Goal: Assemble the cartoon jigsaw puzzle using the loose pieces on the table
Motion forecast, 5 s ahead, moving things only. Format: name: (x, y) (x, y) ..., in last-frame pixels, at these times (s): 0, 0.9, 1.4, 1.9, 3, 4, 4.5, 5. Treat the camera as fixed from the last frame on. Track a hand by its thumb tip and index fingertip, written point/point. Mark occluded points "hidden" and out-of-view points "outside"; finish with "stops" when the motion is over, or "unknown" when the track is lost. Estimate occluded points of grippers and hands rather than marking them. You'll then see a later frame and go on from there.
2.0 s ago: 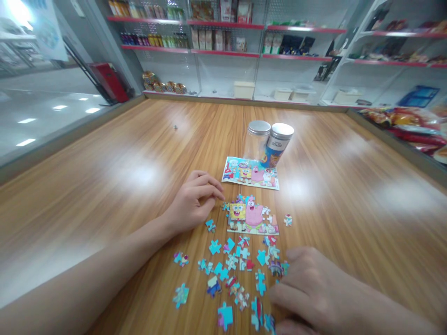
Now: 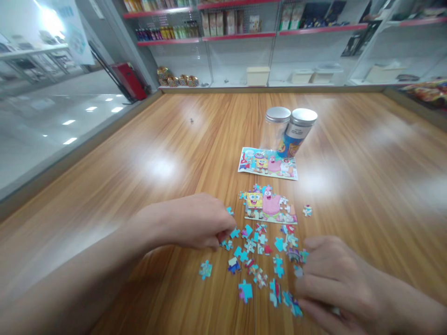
left hand: (215, 246)/(219, 243) (219, 234)/(227, 246) (273, 309)/(260, 298) (267, 298)/(265, 303) (219, 227)/(216, 227) (219, 245)/(217, 236) (222, 238)/(213, 235) (226, 234)/(222, 231)

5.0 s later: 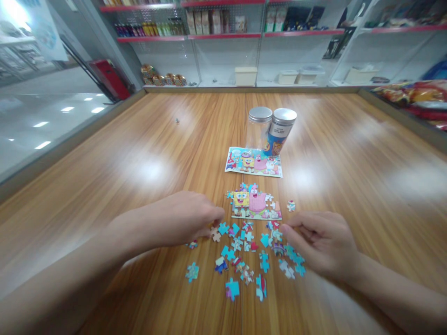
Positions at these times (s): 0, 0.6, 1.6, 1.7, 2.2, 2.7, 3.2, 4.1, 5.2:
turquoise puzzle piece with brown back: (216, 234) (214, 238) (207, 240) (207, 240) (212, 240) stops
left hand: (213, 234)/(210, 232) (210, 234)/(207, 238) (201, 227)/(201, 240) (200, 227)/(199, 239) (204, 226)/(203, 237) (204, 227)/(205, 238) (205, 227)/(207, 237) (227, 211)/(238, 211) (211, 187)/(221, 193)
right hand: (285, 228)/(291, 240) (287, 221)/(295, 236) (287, 220)/(296, 233) (288, 220)/(296, 234) (287, 220)/(295, 233) (288, 220)/(296, 234) (288, 220)/(297, 234) (294, 208)/(293, 204) (291, 204)/(292, 205)

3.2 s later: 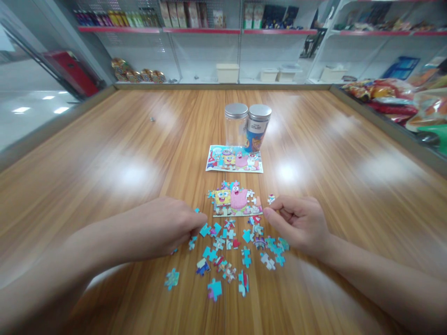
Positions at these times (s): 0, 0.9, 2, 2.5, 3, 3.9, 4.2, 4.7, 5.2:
left hand: (186, 230)/(188, 241) (208, 211)/(220, 210) (191, 188)/(202, 193) (190, 191)/(196, 200) (191, 191)/(198, 200) (194, 192)/(201, 202) (195, 192)/(201, 202) (207, 207)/(224, 205) (235, 242)/(252, 231)
right hand: (268, 213)/(276, 226) (274, 201)/(274, 197) (272, 198)/(273, 198) (284, 246)/(296, 232) (273, 232)/(285, 231) (277, 253)/(297, 247) (277, 269)/(274, 260) (275, 272)/(269, 261) (264, 269)/(260, 273)

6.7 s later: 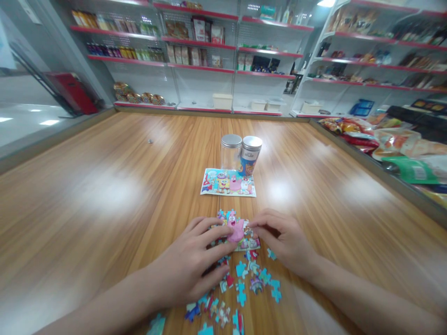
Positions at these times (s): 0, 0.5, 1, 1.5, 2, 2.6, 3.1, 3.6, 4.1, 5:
left hand: (223, 266)/(240, 247) (225, 265)/(242, 245) (225, 264)/(241, 246) (224, 263)/(241, 246) (222, 262)/(240, 247) (223, 263)/(241, 246) (223, 263)/(240, 245) (224, 263)/(241, 245) (201, 225)/(214, 221) (202, 237)/(216, 233)
right hand: (257, 228)/(250, 230) (254, 232)/(246, 233) (258, 233)/(243, 228) (254, 236)/(246, 231) (254, 234)/(248, 232) (255, 236)/(244, 230) (258, 235)/(250, 233) (260, 232)/(250, 228) (269, 222)/(261, 225) (264, 222)/(260, 216)

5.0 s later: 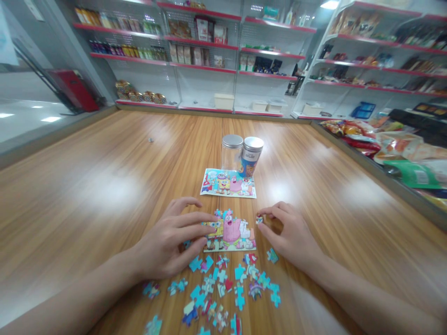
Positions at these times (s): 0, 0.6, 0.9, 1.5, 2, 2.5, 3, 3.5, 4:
white, red and blue puzzle piece: (259, 220) (257, 223) (257, 224) (255, 228) (253, 227) (253, 228) (251, 223) stops
left hand: (201, 238)/(216, 234) (204, 246)/(221, 240) (205, 252)/(223, 245) (203, 253)/(224, 245) (204, 252)/(226, 244) (204, 251)/(226, 243) (205, 246)/(223, 241) stops
right hand: (264, 224)/(260, 217) (261, 222)/(262, 221) (261, 221)/(260, 220) (258, 227)/(254, 225) (258, 228)/(254, 227) (261, 225)/(259, 229) (261, 227)/(257, 229) (260, 229)/(254, 232) (261, 230)/(255, 234)

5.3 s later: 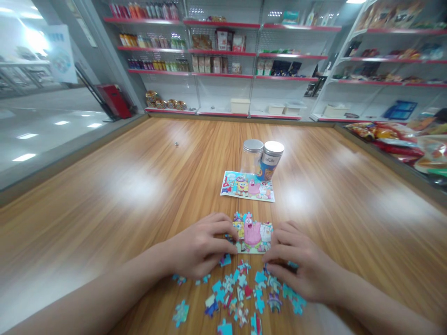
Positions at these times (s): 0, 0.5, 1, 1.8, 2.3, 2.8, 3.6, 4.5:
left hand: (223, 250)/(240, 256) (216, 218)/(225, 221) (219, 224)/(231, 225) (219, 224)/(231, 225) (219, 224)/(230, 225) (223, 227)/(230, 225) stops
right hand: (271, 265)/(267, 267) (270, 248)/(262, 234) (271, 247)/(262, 235) (275, 252)/(264, 240) (275, 250)/(265, 241) (278, 254)/(265, 241) stops

